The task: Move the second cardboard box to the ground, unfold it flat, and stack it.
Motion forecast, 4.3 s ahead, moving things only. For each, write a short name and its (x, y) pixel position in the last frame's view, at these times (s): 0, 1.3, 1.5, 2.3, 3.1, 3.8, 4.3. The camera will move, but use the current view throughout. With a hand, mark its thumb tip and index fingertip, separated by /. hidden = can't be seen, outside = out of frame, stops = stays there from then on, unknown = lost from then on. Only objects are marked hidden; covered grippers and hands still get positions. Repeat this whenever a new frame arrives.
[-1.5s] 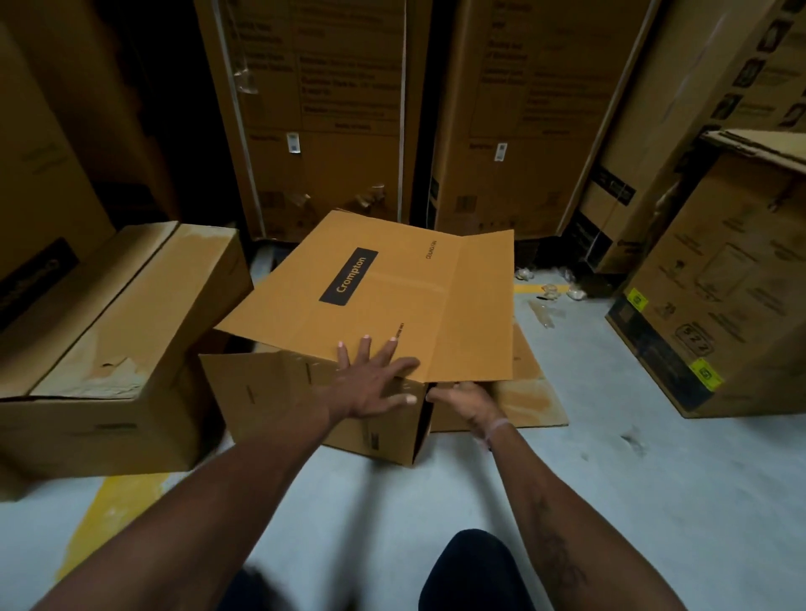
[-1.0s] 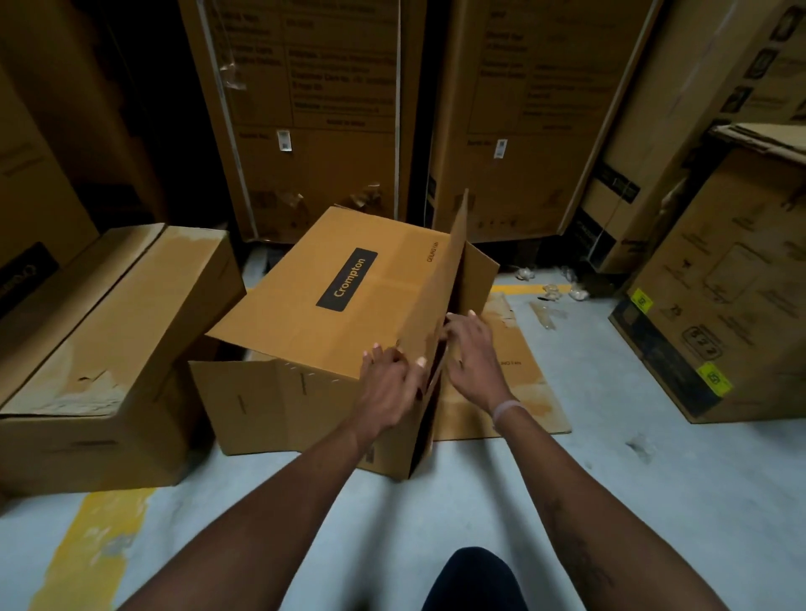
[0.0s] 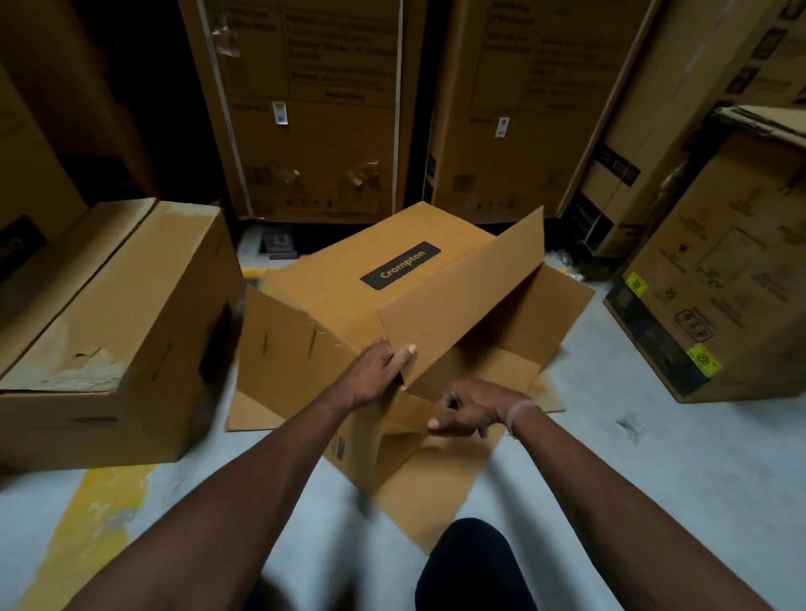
brown Crompton cardboard box: (403, 334) (381, 372) (380, 379) (383, 388) (406, 337) (407, 345) (410, 346)
left hand: (416, 343)/(402, 367) (387, 463)/(397, 428) (380, 476)/(390, 439) (399, 459)/(387, 434) (305, 409)/(348, 373) (286, 424)/(333, 396) (306, 424)/(316, 390)
right hand: (430, 427)/(444, 430) (429, 447)/(448, 453) (435, 443)/(476, 440) (468, 391)/(471, 406) (403, 378)/(398, 382) (384, 407)/(378, 423) (351, 411)/(361, 384)

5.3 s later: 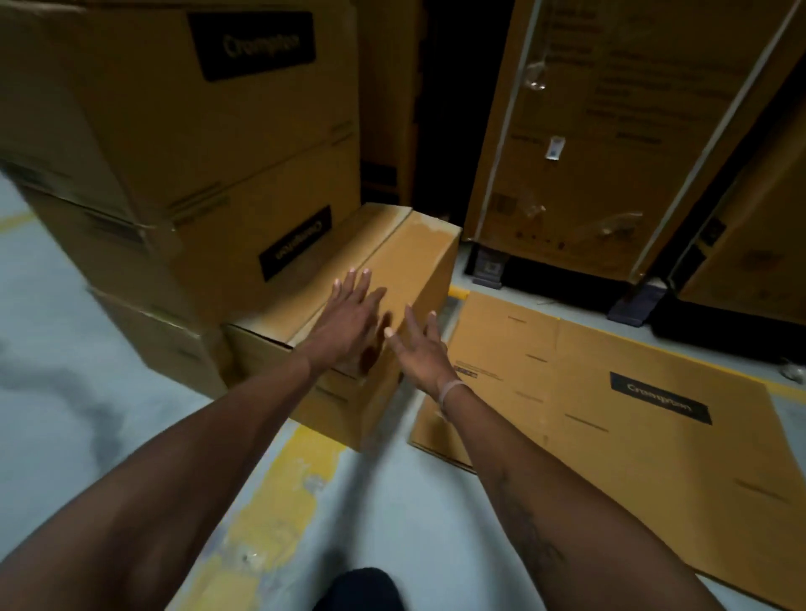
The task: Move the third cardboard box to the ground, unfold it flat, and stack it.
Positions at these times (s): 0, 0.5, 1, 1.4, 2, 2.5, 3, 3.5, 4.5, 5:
Crompton cardboard box with pale torn flaps: (365, 315) (353, 321) (359, 322) (372, 318) (383, 316) (468, 308) (602, 299) (595, 319) (580, 315) (583, 276)
left hand: (373, 316)/(381, 282) (322, 320)/(316, 296) (309, 329)/(300, 292) (342, 338)/(338, 310) (367, 303)/(306, 287) (471, 295)/(394, 242) (552, 402)/(491, 334) (521, 422)/(491, 335) (639, 94)/(547, 90) (546, 298)/(491, 249)
right hand: (385, 328)/(406, 305) (369, 338)/(388, 314) (372, 336)/(386, 311) (414, 329)/(429, 303) (413, 320)/(445, 326) (531, 337)/(549, 337) (622, 443)/(687, 403) (599, 476)/(647, 460) outside (691, 343)/(727, 301)

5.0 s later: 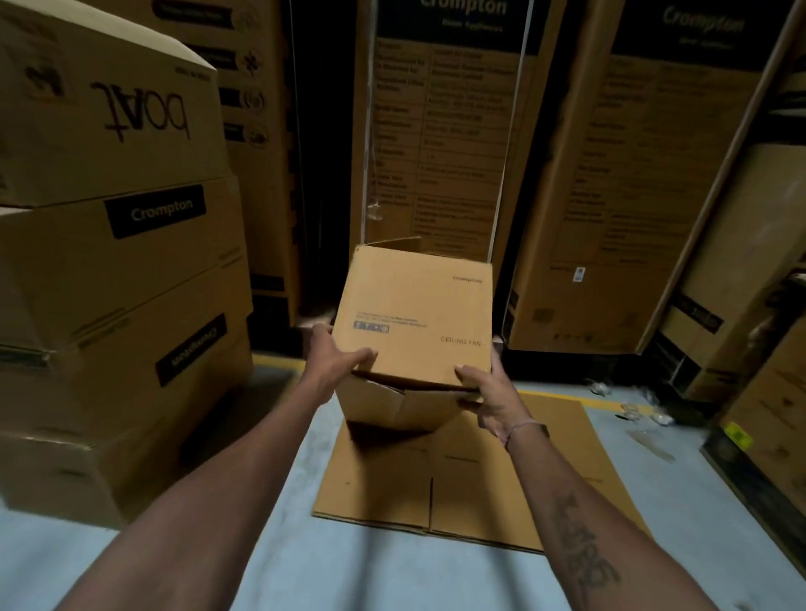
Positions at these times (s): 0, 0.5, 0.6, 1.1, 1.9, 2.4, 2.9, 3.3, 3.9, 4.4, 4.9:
Crompton cardboard box with pale torn flaps: (413, 340) (387, 383) (385, 401) (400, 440) (395, 453) (389, 450) (403, 454) (409, 454) (405, 453) (405, 451) (404, 459)
left hand: (373, 356)/(337, 330) (367, 303)/(313, 291) (371, 304)/(323, 294) (356, 337)/(346, 345) (351, 447)/(344, 406) (327, 449)/(329, 434) (329, 465)/(325, 457) (330, 466)/(347, 423) (371, 457)/(362, 432) (369, 392)/(369, 423) (350, 514)/(351, 448)
right hand: (454, 368)/(469, 341) (438, 378)/(472, 361) (436, 390)/(482, 327) (452, 428)/(480, 376) (391, 484)/(465, 453) (401, 474)/(461, 457) (473, 426)/(465, 440) (535, 469)/(551, 469) (473, 477)/(480, 438) (480, 437)/(474, 464) (463, 482)/(479, 467)

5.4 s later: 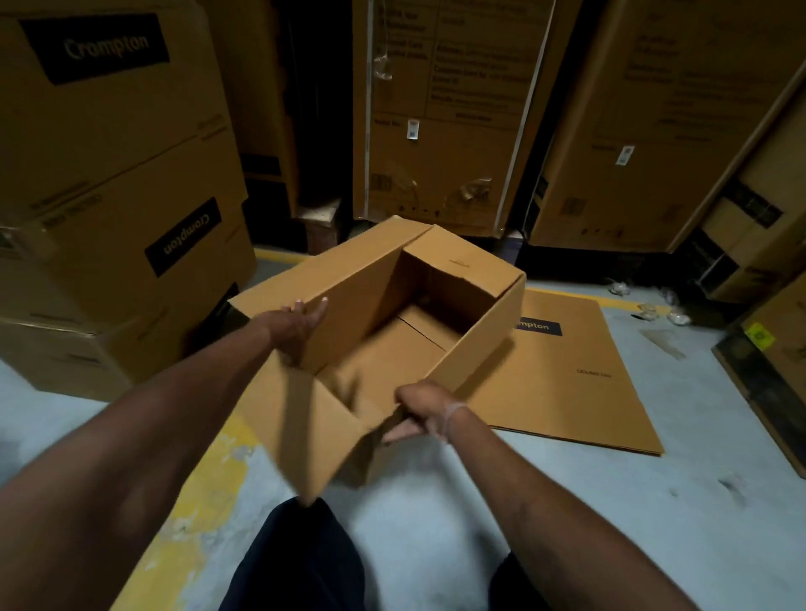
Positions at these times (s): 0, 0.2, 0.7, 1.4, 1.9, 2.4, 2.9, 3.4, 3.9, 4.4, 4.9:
Crompton cardboard box with pale torn flaps: (378, 346) (370, 349) (373, 369) (384, 376) (382, 350) (482, 289) (488, 271) (413, 322) (398, 338) (397, 338) (378, 349)
left hand: (303, 361)/(316, 295) (322, 330)/(300, 277) (341, 338)/(308, 285) (389, 336)/(358, 290) (533, 404)/(522, 333) (528, 162)/(544, 124) (364, 210)/(366, 195) (319, 265)/(298, 253) (448, 352)/(436, 300) (477, 386)/(441, 319) (517, 381)/(495, 314)
right hand: (398, 407)/(400, 411) (353, 408)/(371, 429) (437, 338)/(460, 309) (506, 318)/(535, 298) (560, 313)/(569, 315) (654, 55)/(599, 90) (475, 246)/(502, 215) (434, 329)/(455, 306) (442, 352)/(449, 319) (512, 349)/(522, 326) (485, 336)/(497, 347)

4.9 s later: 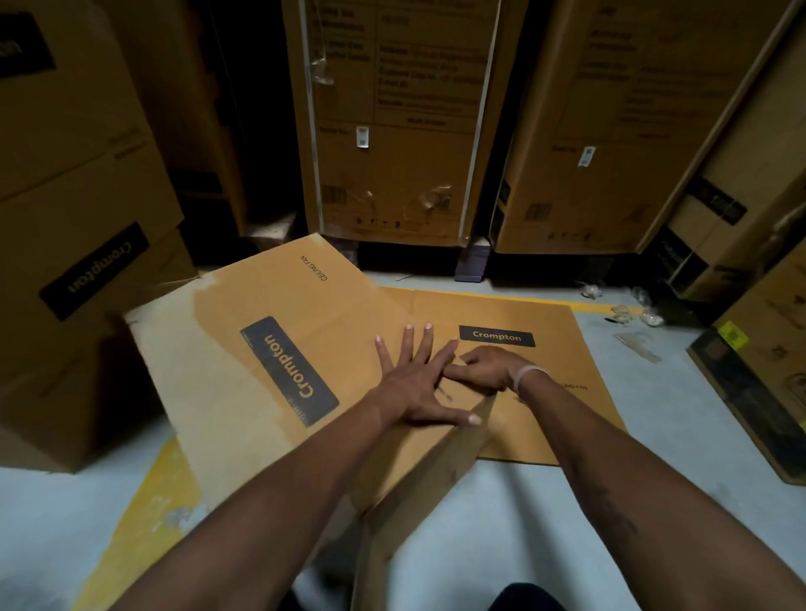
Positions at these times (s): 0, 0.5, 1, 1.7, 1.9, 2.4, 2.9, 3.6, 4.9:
Crompton cardboard box with pale torn flaps: (321, 391) (329, 381) (357, 360) (387, 334) (385, 330) (394, 337) (380, 363) (342, 424) (440, 402)
left hand: (477, 421)/(452, 340) (479, 440)/(473, 343) (471, 437)/(467, 346) (466, 350)/(453, 333) (463, 355)/(453, 345) (473, 354)/(460, 338) (435, 386)/(434, 380) (402, 457)/(407, 426) (448, 501)/(448, 442)
right hand: (442, 367)/(459, 375) (460, 353)/(452, 349) (488, 310)/(516, 321) (500, 296)/(470, 321) (489, 327)/(461, 338) (516, 382)/(496, 431) (438, 398)/(432, 428) (439, 430)/(444, 450) (491, 454)/(482, 464)

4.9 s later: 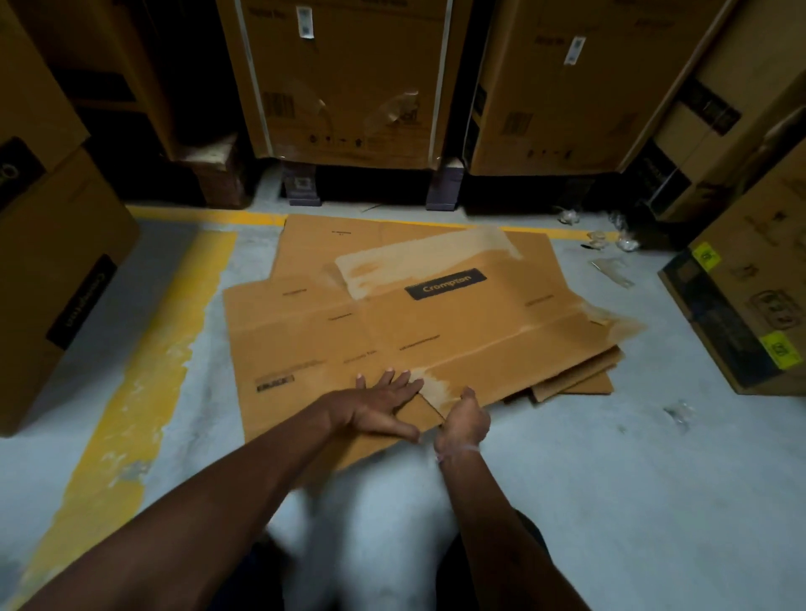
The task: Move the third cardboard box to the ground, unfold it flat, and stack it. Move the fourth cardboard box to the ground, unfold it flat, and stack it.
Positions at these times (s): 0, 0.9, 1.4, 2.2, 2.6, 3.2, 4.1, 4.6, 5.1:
Crompton cardboard box with pale torn flaps: (409, 338) (423, 300) stops
left hand: (420, 437)/(420, 378) (343, 381)/(382, 349) (340, 384)/(378, 357) (235, 293)/(232, 242) outside unknown
right hand: (464, 387)/(455, 397) (447, 371)/(445, 374) (443, 370)/(436, 378) (300, 266)/(338, 227) outside unknown

